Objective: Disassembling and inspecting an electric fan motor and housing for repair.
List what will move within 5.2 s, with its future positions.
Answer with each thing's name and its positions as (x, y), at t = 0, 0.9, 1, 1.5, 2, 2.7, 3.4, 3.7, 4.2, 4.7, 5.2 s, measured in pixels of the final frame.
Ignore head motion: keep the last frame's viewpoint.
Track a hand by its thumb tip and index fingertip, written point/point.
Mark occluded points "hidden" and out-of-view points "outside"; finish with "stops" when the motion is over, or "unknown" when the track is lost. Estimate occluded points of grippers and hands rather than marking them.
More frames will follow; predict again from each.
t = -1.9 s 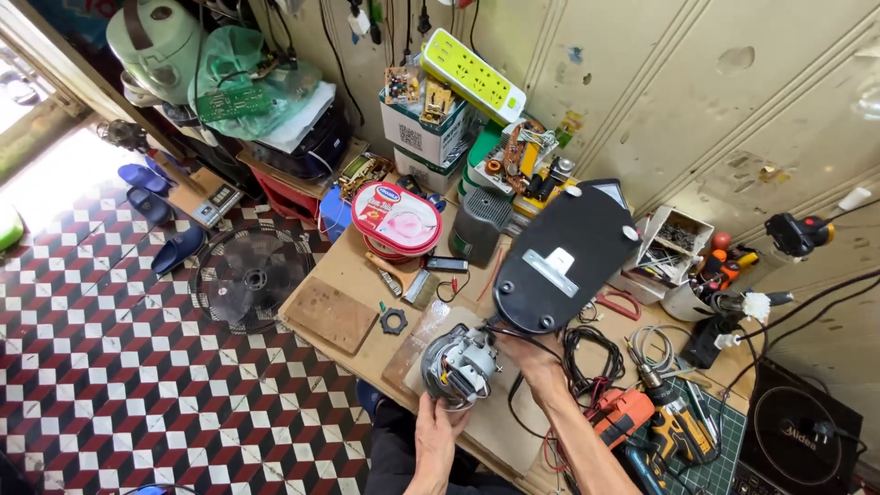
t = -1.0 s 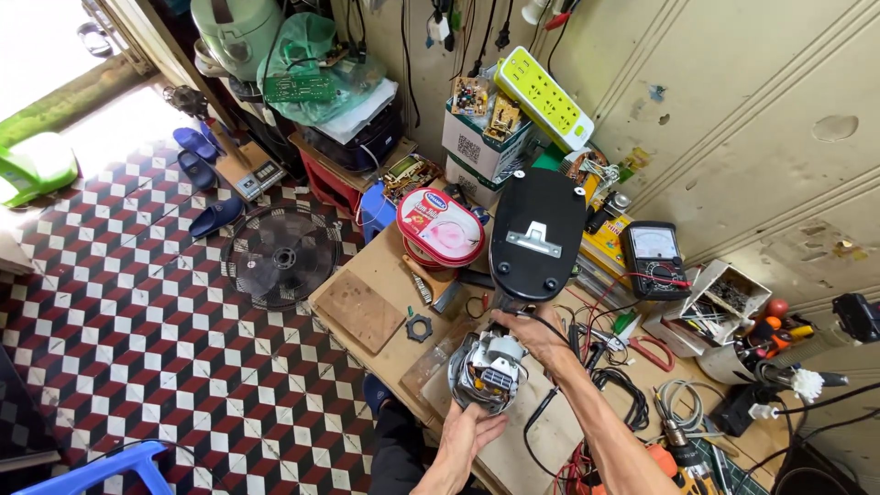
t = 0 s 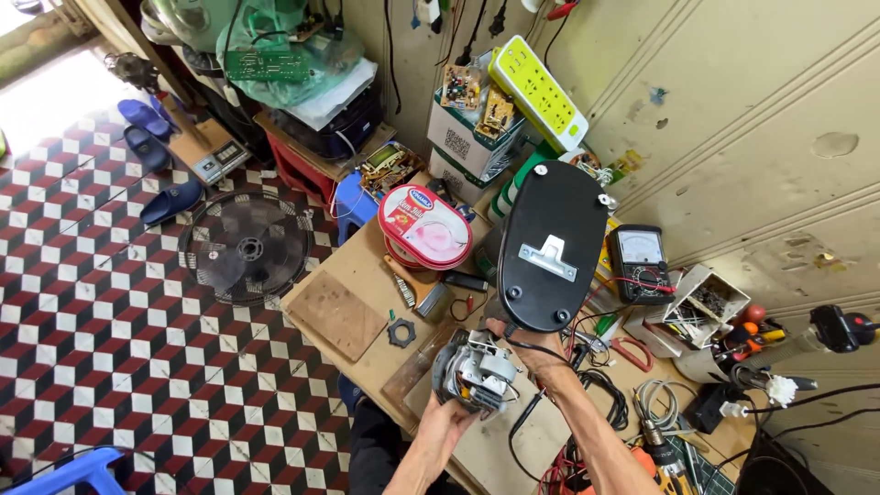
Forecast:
grey electric fan body with exposed motor: (525, 300) (510, 260) (506, 263) (488, 274) (512, 276) (524, 278) (522, 274) (522, 274) (516, 286) (522, 287) (522, 272)
left hand: (463, 410)/(456, 373) (454, 379)/(428, 332) (466, 384)/(435, 338) (472, 400)/(446, 360) (452, 385)/(448, 350) (439, 372)/(440, 341) (441, 348)/(443, 321) (454, 331)/(460, 323) (466, 376)/(468, 353) (470, 377)/(469, 361) (470, 364)/(467, 351)
right hand: (488, 323)/(496, 316) (485, 291)/(497, 274) (485, 292)/(502, 265) (478, 311)/(484, 296) (493, 307)/(499, 300) (498, 308)/(513, 292) (535, 376)/(536, 361) (533, 469)/(538, 462) (473, 484)/(475, 477) (486, 395)/(509, 382) (519, 381)/(516, 378)

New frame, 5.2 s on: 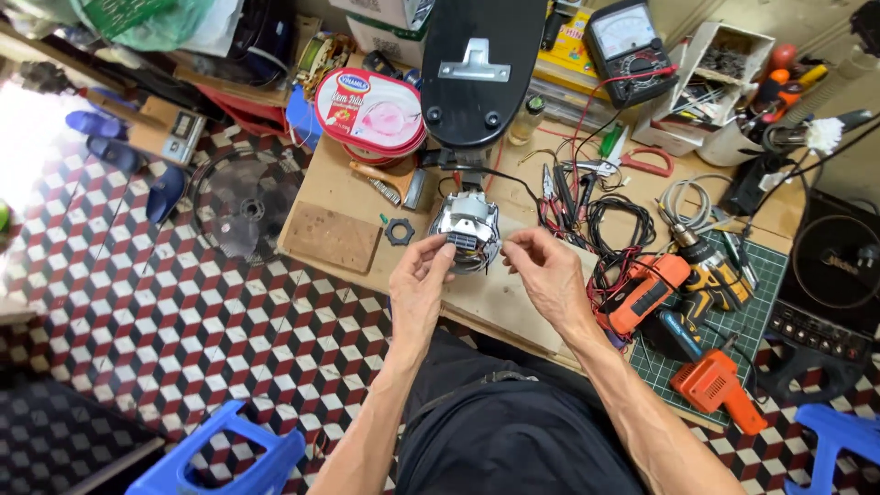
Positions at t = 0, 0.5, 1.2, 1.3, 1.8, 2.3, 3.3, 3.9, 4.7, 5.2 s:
grey electric fan body with exposed motor: (470, 131) (482, 134) (492, 129) (493, 127) (493, 127) (464, 131) (527, 113) (567, 249) (551, 241) (550, 262)
left hand: (451, 251)/(448, 238) (480, 253)/(451, 233) (481, 258)/(456, 234) (477, 266)/(460, 247) (442, 279)/(451, 275) (492, 277)/(419, 242) (487, 282)/(416, 222) (487, 308)/(439, 250) (437, 200)/(433, 206) (438, 204)/(432, 215)
right hand: (509, 247)/(507, 244) (515, 250)/(509, 246) (545, 244)/(530, 241) (590, 246)/(575, 241) (706, 271)/(667, 276) (476, 174)/(483, 120) (480, 162)/(506, 118) (588, 247)/(588, 252) (536, 227)/(534, 249) (534, 249)/(535, 261)

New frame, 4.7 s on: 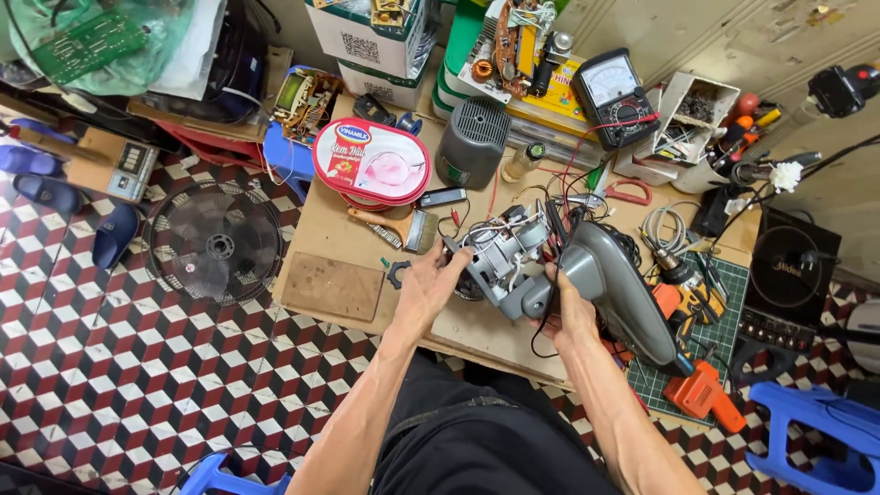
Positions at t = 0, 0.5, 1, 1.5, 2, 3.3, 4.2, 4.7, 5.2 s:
grey electric fan body with exposed motor: (571, 282) (574, 304) (548, 326) (534, 279) stops
black power plug with cord: hidden hidden hidden outside outside outside (705, 224) stops
left hand: (466, 253)/(453, 254) (471, 259)/(457, 266) (491, 265)/(454, 247) (455, 255)/(418, 215) outside outside unknown
right hand: (551, 266)/(545, 285) (556, 292)/(553, 301) (541, 318)/(513, 336) (695, 304)/(671, 305) outside outside (716, 221)/(714, 222) (712, 220)/(713, 224) (717, 222)/(716, 215)

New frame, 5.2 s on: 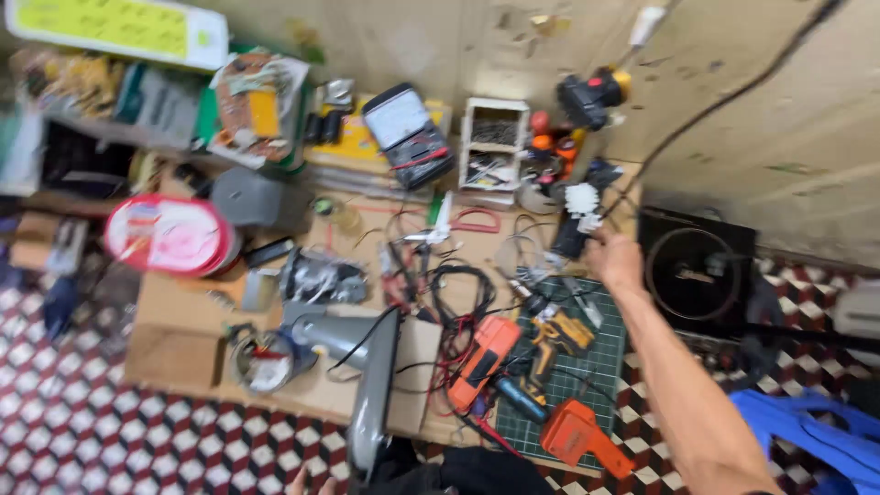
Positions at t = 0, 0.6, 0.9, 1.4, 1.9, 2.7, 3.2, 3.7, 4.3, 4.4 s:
grey electric fan body with exposed motor: (346, 341) (346, 341) (371, 335) (370, 337) (368, 358) (368, 378) (334, 417) (284, 455) (323, 403) (337, 394)
black power plug with cord: (591, 239) (617, 228) (617, 230) (614, 227) (612, 227) hidden hidden hidden hidden hidden
left hand: (345, 478)/(322, 459) (337, 391)/(326, 385) (347, 311)/(334, 334) (343, 307)/(341, 312) (338, 338)/(345, 333) (346, 355)/(343, 344) (315, 396)/(305, 374) (251, 447)/(241, 427) (341, 388)/(300, 385) (357, 373)/(309, 372)
right hand: (590, 241)/(595, 232) (605, 240)/(607, 230) (606, 240)/(609, 233) (605, 236)/(606, 228) (602, 235)/(605, 228) (464, 403)/(480, 372) (398, 459)/(425, 410) outside/(316, 494) (283, 401)/(327, 348) (300, 379)/(330, 356)

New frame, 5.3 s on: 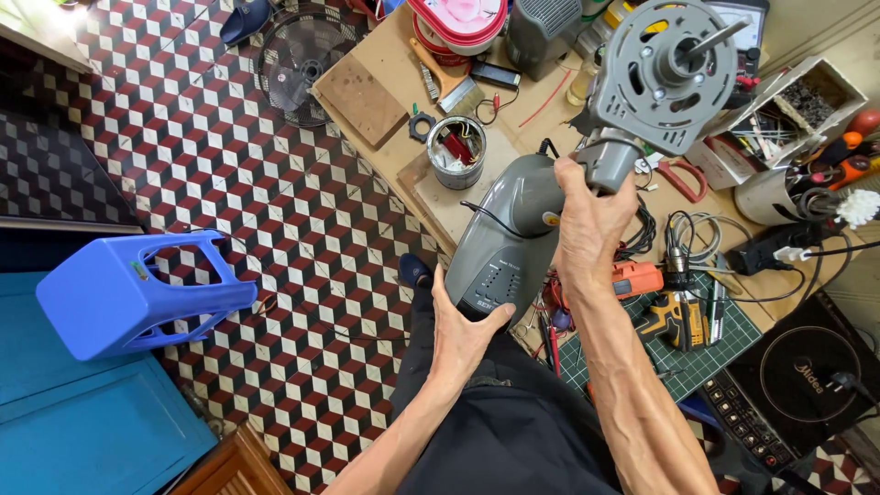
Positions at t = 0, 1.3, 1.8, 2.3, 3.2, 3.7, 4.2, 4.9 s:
grey electric fan body with exposed motor: (564, 186) (549, 197) (543, 202) (539, 227) hidden hidden (579, 208) (546, 229)
open tin can of small parts: (457, 151) (457, 151) (457, 151) (457, 151) (457, 151) (447, 140) (414, 128) (337, 21)
left hand: (513, 308)/(436, 263) (490, 329)/(445, 283) (493, 330)/(450, 285) (477, 304)/(440, 272) (383, 196)/(380, 185) (439, 140)/(435, 140) (406, 142)/(409, 138) (337, 33)/(339, 41)
right hand: (567, 162)/(584, 156) (530, 180)/(551, 167) (523, 183)/(544, 156) (510, 197)/(533, 166) unknown

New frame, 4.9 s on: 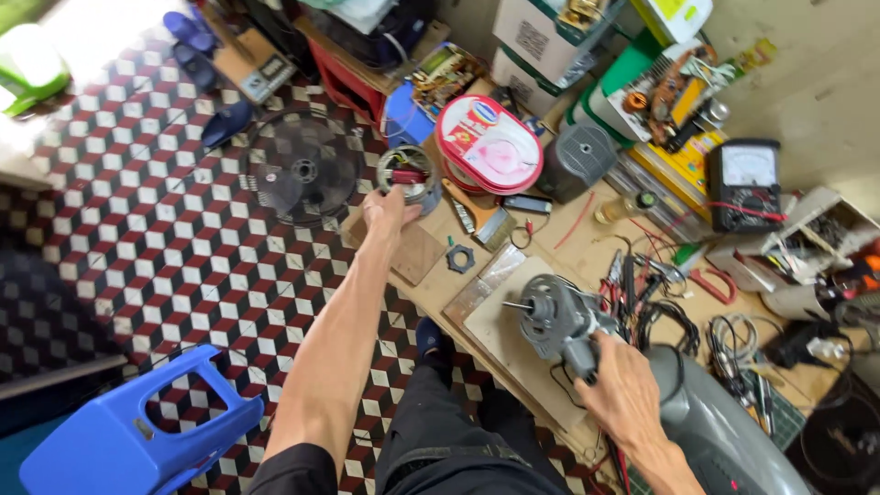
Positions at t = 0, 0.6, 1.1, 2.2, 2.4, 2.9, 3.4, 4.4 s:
grey electric fan body with exposed motor: (660, 385) (600, 367) (587, 376) stops
left hand: (402, 184)/(398, 186) (400, 204)/(382, 196) (398, 295)/(381, 286) (462, 320)/(460, 322) (460, 323)/(456, 319) (467, 330)/(460, 324) (458, 328)/(453, 324) (459, 333)/(451, 332)
right hand: (585, 380)/(602, 337) (544, 366)/(539, 330) (533, 386)/(550, 339) (548, 454)/(559, 445) (542, 463)/(555, 456) (517, 450)/(531, 444) (498, 460)/(511, 452) (502, 463)/(511, 458)

